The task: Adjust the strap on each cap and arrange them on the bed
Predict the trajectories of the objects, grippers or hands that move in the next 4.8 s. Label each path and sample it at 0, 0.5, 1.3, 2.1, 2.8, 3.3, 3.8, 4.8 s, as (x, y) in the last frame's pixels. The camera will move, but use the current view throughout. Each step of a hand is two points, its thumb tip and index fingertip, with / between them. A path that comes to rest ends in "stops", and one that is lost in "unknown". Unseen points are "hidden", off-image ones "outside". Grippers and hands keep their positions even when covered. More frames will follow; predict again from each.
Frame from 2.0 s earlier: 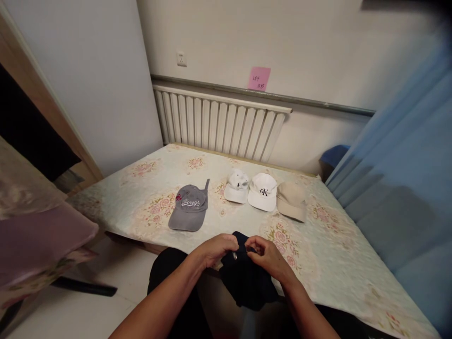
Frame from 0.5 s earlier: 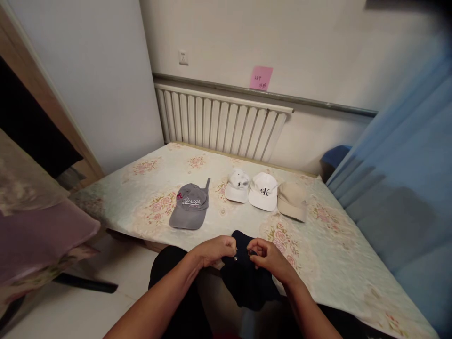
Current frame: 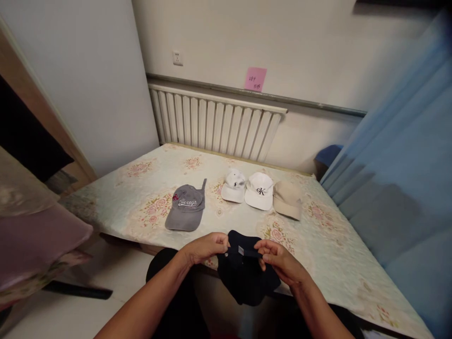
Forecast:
dark navy baseball cap: (247, 269) (247, 266) (251, 258) (254, 241) (254, 248) (254, 249) (253, 250) (251, 254)
left hand: (229, 251)/(224, 249) (228, 248)/(223, 246) (228, 235)/(222, 234) (241, 231)/(239, 230) (248, 243)/(246, 242) (248, 244)/(247, 243) (249, 248)/(247, 243) (248, 259)/(248, 252)
right hand: (262, 257)/(256, 248) (266, 249)/(259, 244) (276, 239)/(269, 232) (275, 230)/(271, 227) (261, 246)/(255, 242) (258, 246)/(256, 241) (255, 246)/(252, 241) (257, 249)/(257, 249)

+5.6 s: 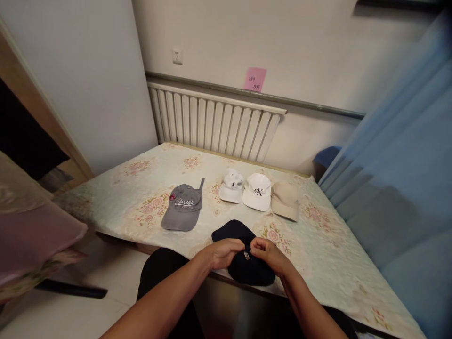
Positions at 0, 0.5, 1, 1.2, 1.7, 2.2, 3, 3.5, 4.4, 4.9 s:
right hand: (250, 251)/(253, 252) (255, 243)/(254, 241) (254, 278)/(254, 282) (260, 260)/(257, 261) (252, 251)/(248, 252) (255, 252)/(250, 254) (254, 254)/(250, 254) (253, 256)/(249, 258) (251, 252)/(248, 258) (248, 249)/(244, 254)

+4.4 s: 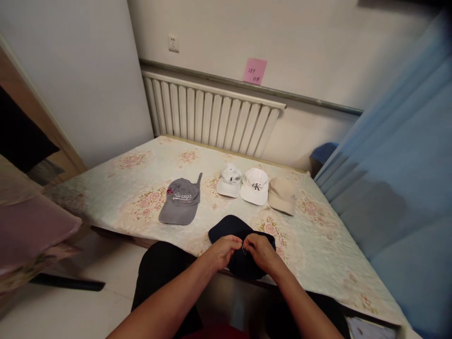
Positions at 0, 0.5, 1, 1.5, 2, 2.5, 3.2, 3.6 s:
left hand: (243, 247)/(241, 243) (240, 249)/(241, 243) (240, 246)/(239, 242) (244, 253)/(244, 246) (243, 257)/(247, 249) (244, 261)/(247, 250) (247, 261)/(246, 265) (251, 259)/(247, 264)
right hand: (248, 245)/(246, 250) (246, 242)/(242, 247) (255, 243)/(250, 238) (253, 249)/(247, 248) (252, 252)/(251, 254) (253, 252)/(255, 254) (255, 252)/(253, 251) (257, 249)/(254, 245)

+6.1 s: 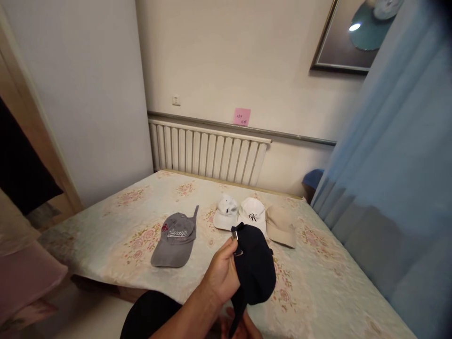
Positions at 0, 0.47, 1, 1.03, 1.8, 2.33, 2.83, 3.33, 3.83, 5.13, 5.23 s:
dark navy baseball cap: (252, 266) (251, 265) (250, 260) (250, 259) (252, 245) (258, 247) (255, 254) (254, 259) (253, 261) stops
left hand: (239, 240)/(245, 235) (232, 237)/(242, 233) (235, 241)/(238, 229) (235, 241)/(238, 229) (249, 249)/(245, 236) (237, 240)/(243, 237) (230, 233)/(234, 235) (229, 238)/(233, 234) (230, 241)/(237, 235) (220, 241)/(228, 230) (220, 241)/(228, 230)

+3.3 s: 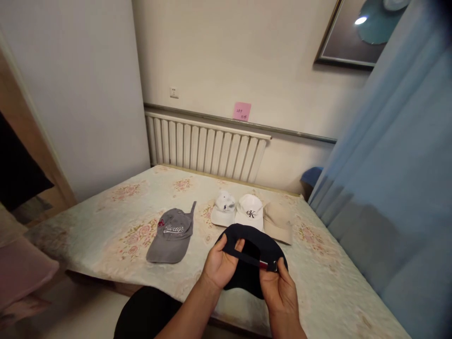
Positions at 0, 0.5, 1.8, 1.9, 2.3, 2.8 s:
left hand: (226, 235)/(230, 231) (227, 238)/(234, 233) (216, 238)/(225, 227) (217, 238)/(225, 227) (220, 240)/(228, 229) (239, 245)/(248, 240)
right hand: (279, 255)/(277, 246) (279, 252)/(269, 242) (283, 254)/(276, 246) (283, 254)/(276, 245) (286, 255)/(272, 245) (251, 253)/(249, 246)

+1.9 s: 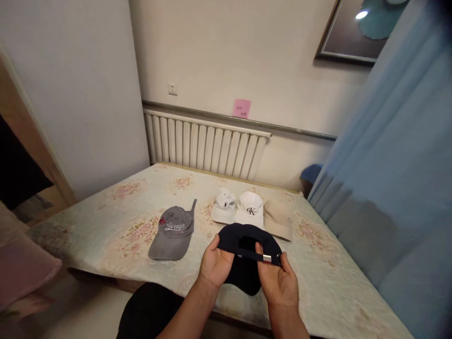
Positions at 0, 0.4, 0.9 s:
left hand: (218, 234)/(226, 224) (221, 236)/(229, 226) (240, 241)/(249, 236)
right hand: (283, 250)/(276, 240) (287, 251)/(273, 241) (252, 249)/(250, 242)

